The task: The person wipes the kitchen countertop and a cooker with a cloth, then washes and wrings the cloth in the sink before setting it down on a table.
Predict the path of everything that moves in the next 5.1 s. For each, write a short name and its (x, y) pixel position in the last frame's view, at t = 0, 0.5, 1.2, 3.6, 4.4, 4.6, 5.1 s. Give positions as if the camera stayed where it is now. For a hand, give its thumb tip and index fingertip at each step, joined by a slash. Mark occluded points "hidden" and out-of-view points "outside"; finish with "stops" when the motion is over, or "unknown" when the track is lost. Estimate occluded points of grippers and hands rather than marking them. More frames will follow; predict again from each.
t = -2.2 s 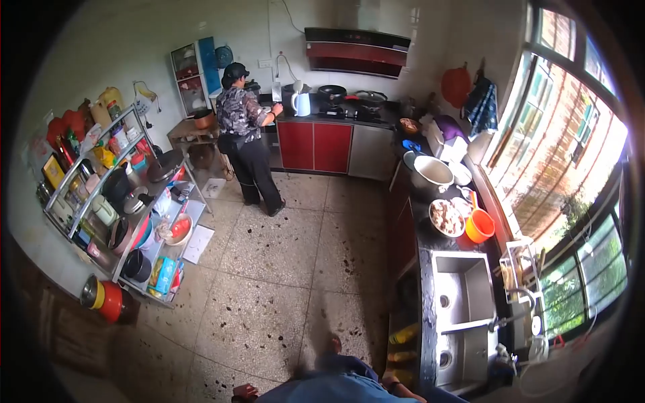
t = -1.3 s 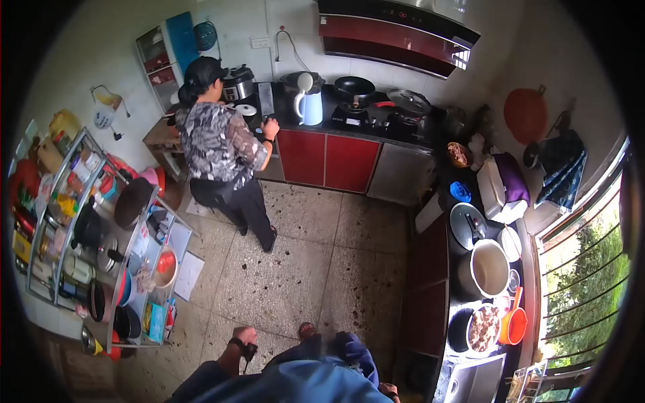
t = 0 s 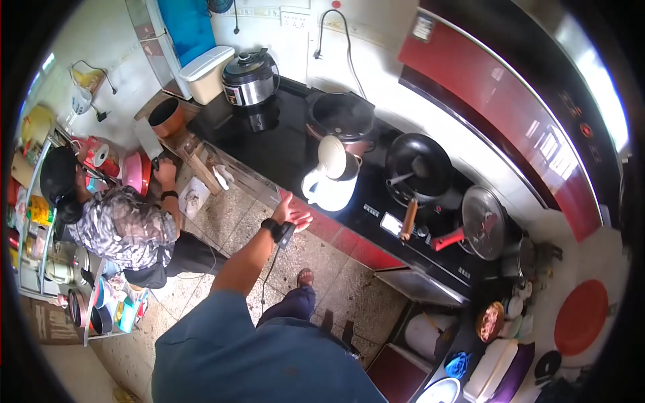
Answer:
light blue electric kettle: (334, 183) (344, 179) (299, 258) (64, 266) (57, 252) stops
left hand: (292, 190)/(301, 210) (321, 195)/(322, 197) (291, 285)/(300, 289) (71, 279)/(73, 278) (60, 266)/(63, 264) (60, 260)/(63, 258) (60, 270)/(69, 270)
right hand: (363, 375)/(361, 377) (388, 333)/(384, 336) (405, 338)/(404, 341) (165, 233)/(167, 234) (143, 253)/(144, 258) (140, 259)/(144, 257) (136, 241)/(137, 231)

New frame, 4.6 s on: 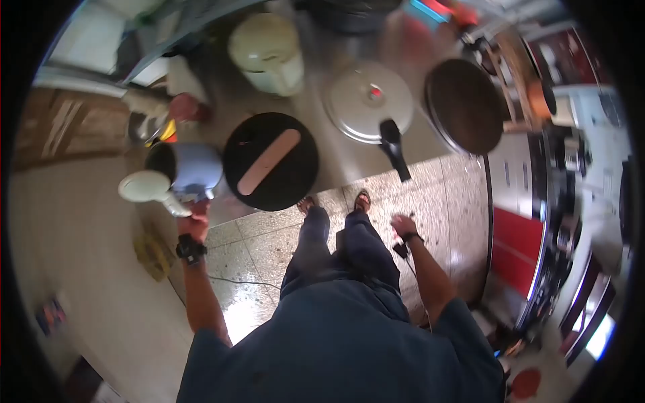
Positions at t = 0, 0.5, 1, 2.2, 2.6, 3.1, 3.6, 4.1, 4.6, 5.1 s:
whitish cleaning cloth: hidden hidden (344, 151) (472, 240) (522, 219) (533, 249) (540, 258) (539, 250) (550, 247) (545, 255)
left hand: (189, 198)/(199, 194) (191, 227)/(223, 223) (279, 272)/(292, 278) (510, 260)/(506, 258) (562, 230)/(559, 236) (575, 218)/(571, 222) (582, 216)/(576, 221) (587, 217)/(583, 216) (583, 225)/(582, 219) (583, 222)/(583, 218)
right hand: (388, 224)/(391, 218) (378, 179)/(384, 164) (357, 158)/(357, 150) (524, 277)/(527, 267) (549, 244)/(546, 235) (560, 255)/(559, 257) (555, 253)/(558, 259) (557, 257)/(560, 256) (566, 259)/(568, 261) (576, 260)/(575, 259)

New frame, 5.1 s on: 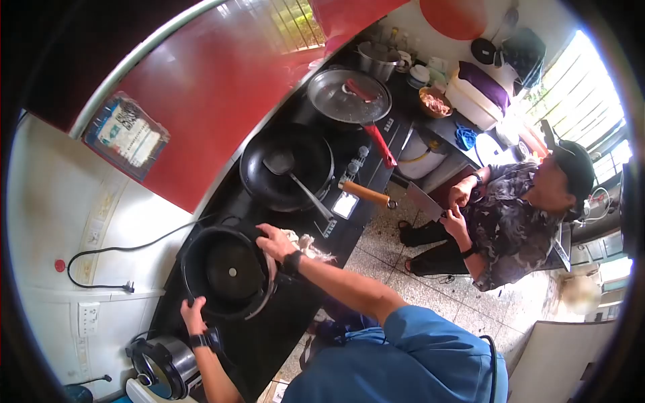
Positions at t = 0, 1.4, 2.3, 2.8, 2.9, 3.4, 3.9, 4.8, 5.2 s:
pink and black open cooker: (230, 270) (249, 367) (262, 370) stops
whitish cleaning cloth: (306, 248) (306, 248) (204, 263) (197, 269) (184, 289) (186, 318) (190, 321) (205, 302) (221, 275)
left hand: (201, 297)/(197, 298) (238, 400)/outside outside outside outside outside outside (255, 402)/outside (252, 400)/(249, 402)
right hand: (260, 240)/(256, 226) (270, 300)/(253, 285) (195, 283)/(190, 287) (185, 277)/(178, 277) (176, 295)/(167, 293) (170, 317)/(161, 313) (173, 324)/(166, 327) (210, 306)/(195, 304) (216, 277)/(205, 264)

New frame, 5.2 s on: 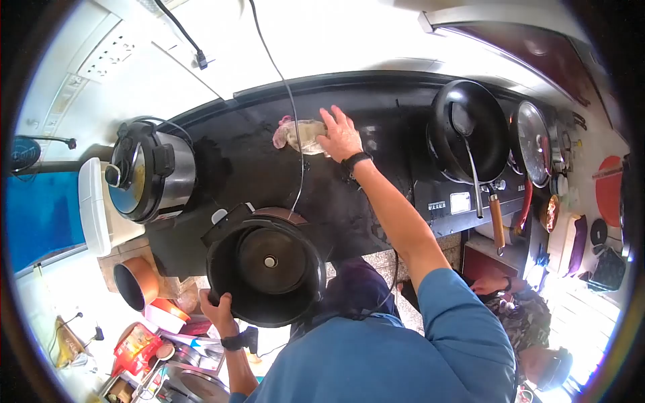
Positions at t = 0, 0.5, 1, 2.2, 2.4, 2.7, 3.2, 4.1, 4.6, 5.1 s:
pink and black open cooker: (267, 266) (266, 263) (266, 259) (269, 261) (271, 261) (273, 261) (277, 261) (316, 246) (365, 203) (357, 195)
whitish cleaning cloth: (302, 136) (362, 164) (408, 215) (384, 161) (365, 123) (351, 102) (268, 128) (257, 144) stops
left hand: (226, 293)/(218, 292) (225, 289)/(218, 284) (226, 284)/(219, 281) (227, 284)/(218, 282) (230, 286)/(221, 284) (229, 286)/(218, 287) (231, 288)/(220, 290) (265, 261)/(245, 257) (314, 197)/(297, 196) (253, 226)/(258, 234)
right hand: (314, 138)/(317, 116) (380, 173)/(381, 160) (430, 229)/(436, 218) (372, 164)/(389, 144) (357, 123)/(360, 108) (358, 100)/(354, 93) (262, 131)/(255, 117) (399, 204)/(394, 207) (439, 175)/(429, 186) (257, 275)/(249, 238)

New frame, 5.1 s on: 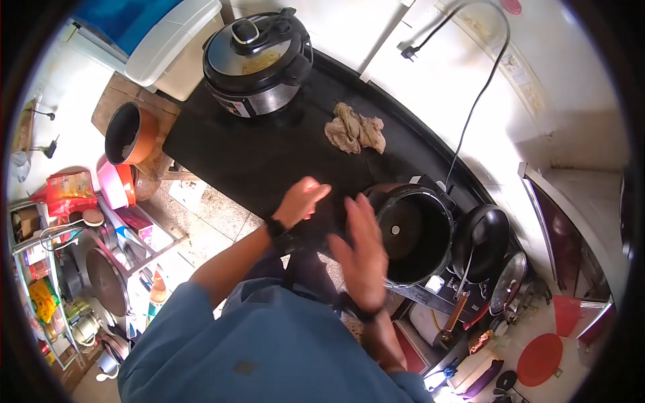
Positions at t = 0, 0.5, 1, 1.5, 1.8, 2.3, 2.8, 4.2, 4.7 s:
whitish cleaning cloth: (354, 130) (337, 124) (309, 141) (251, 171) (225, 181) (282, 169) (241, 190) (345, 149) (282, 157)
left hand: (327, 187)/(318, 195) (204, 222)/(206, 227) (192, 223)/(194, 228) (195, 270)/(198, 274) (200, 299)/(205, 303) (203, 313)/(207, 315) (199, 324)/(204, 327) (208, 332)/(212, 334) (207, 339)/(211, 341)
right hand: (347, 230)/(364, 199) (321, 129)/(333, 114) (302, 151)/(310, 128) (251, 176)/(249, 156) (224, 201)/(212, 191) (286, 163)/(292, 147) (241, 179)/(244, 170) (338, 159)/(346, 144) (292, 151)/(298, 139)

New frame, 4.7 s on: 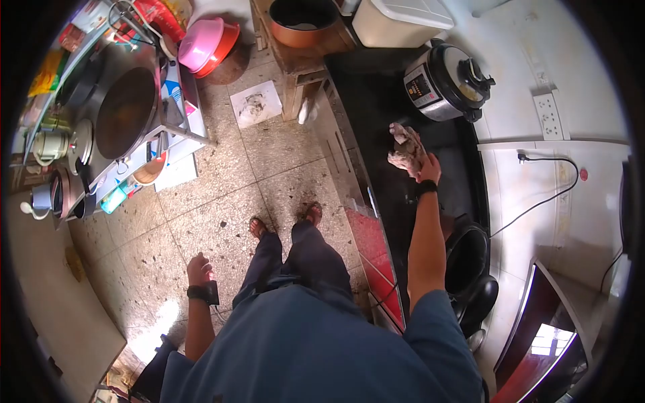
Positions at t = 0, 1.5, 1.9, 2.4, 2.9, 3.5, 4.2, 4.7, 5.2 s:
whitish cleaning cloth: (407, 150) (146, 333) (142, 361) outside outside outside outside stops
left hand: (199, 251)/(201, 256) (230, 376)/(233, 375) (196, 393)/(198, 390) outside outside outside outside outside outside
right hand: (424, 152)/(428, 149) (131, 328)/(129, 323) (132, 361)/(134, 361) outside outside outside outside outside outside

